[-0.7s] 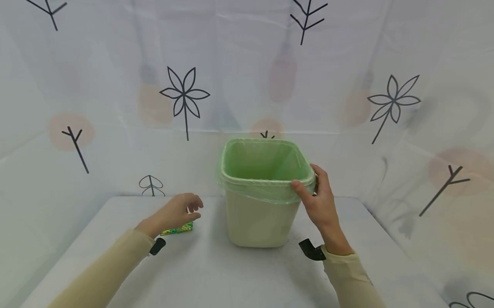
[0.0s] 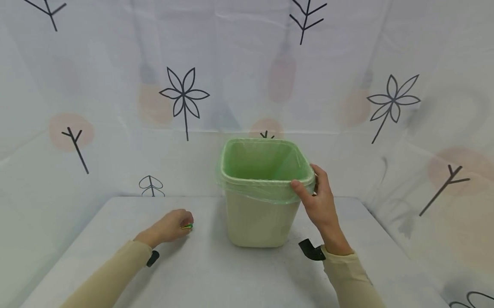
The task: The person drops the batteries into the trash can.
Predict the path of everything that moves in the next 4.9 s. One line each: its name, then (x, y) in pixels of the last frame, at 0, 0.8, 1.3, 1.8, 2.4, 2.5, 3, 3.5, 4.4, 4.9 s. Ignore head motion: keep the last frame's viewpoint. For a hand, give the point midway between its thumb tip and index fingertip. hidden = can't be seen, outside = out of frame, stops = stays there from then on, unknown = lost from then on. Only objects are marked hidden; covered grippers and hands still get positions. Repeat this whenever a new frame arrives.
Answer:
green and yellow battery: (188, 228) (191, 236) (192, 237) (194, 237) (193, 232) (194, 226) (200, 191) (217, 161) (257, 158) (258, 166)
left hand: (197, 229) (199, 239) (201, 241) (203, 242) (202, 234) (202, 229) (208, 193) (225, 162) (265, 159) (267, 166)

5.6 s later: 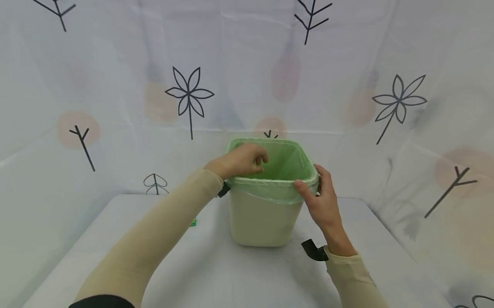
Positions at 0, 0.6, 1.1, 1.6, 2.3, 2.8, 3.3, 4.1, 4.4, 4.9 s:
left hand: (272, 167) (266, 161) (238, 155) (214, 174) (204, 216) (193, 225) (186, 232) (184, 234) (184, 233) (185, 238)

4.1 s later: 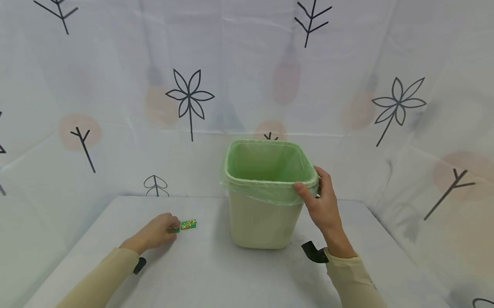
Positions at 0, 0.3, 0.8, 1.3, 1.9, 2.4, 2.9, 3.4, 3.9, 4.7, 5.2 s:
green and yellow battery: hidden hidden (178, 235) (178, 237) (189, 215) (209, 171) (234, 149) (262, 158) (262, 167) hidden hidden
left hand: (184, 235) (184, 235) (185, 239) (185, 241) (197, 218) (216, 174) (241, 152) (267, 160) (268, 169) (267, 165) (236, 154)

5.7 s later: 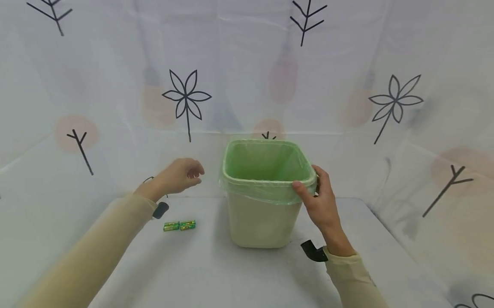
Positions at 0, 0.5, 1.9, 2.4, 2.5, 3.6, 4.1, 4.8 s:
green and yellow battery: (188, 227) (188, 227) (193, 230) (193, 230) (193, 225) (207, 165) (231, 152) (256, 163)
left hand: (208, 178) (202, 207) (200, 233) (201, 232) (200, 228) (213, 167) (237, 153) (261, 163)

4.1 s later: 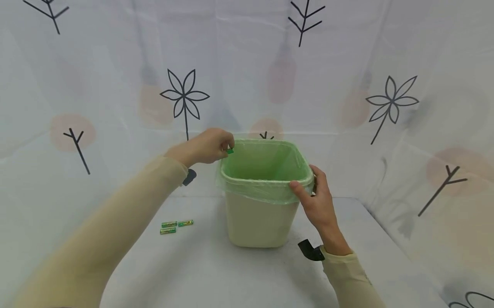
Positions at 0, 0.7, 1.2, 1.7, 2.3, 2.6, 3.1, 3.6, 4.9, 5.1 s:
green and yellow battery: (229, 151) (253, 162) (254, 169) hidden hidden hidden hidden hidden hidden hidden
left hand: (235, 153) (259, 163) (261, 168) (260, 165) (232, 156) (215, 165) (201, 191) (191, 214) (180, 235) (179, 236)

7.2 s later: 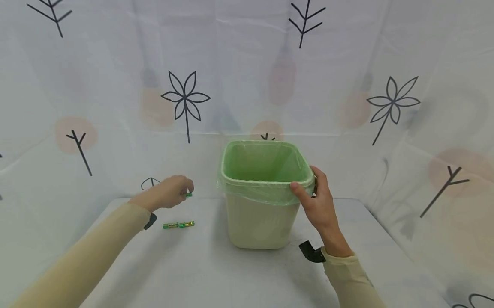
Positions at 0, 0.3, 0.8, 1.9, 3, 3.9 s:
green and yellow battery: (188, 194) (197, 186) (209, 170) (248, 154) hidden hidden
left hand: (196, 196) (205, 188) (217, 172) (256, 155) (266, 169) (237, 159)

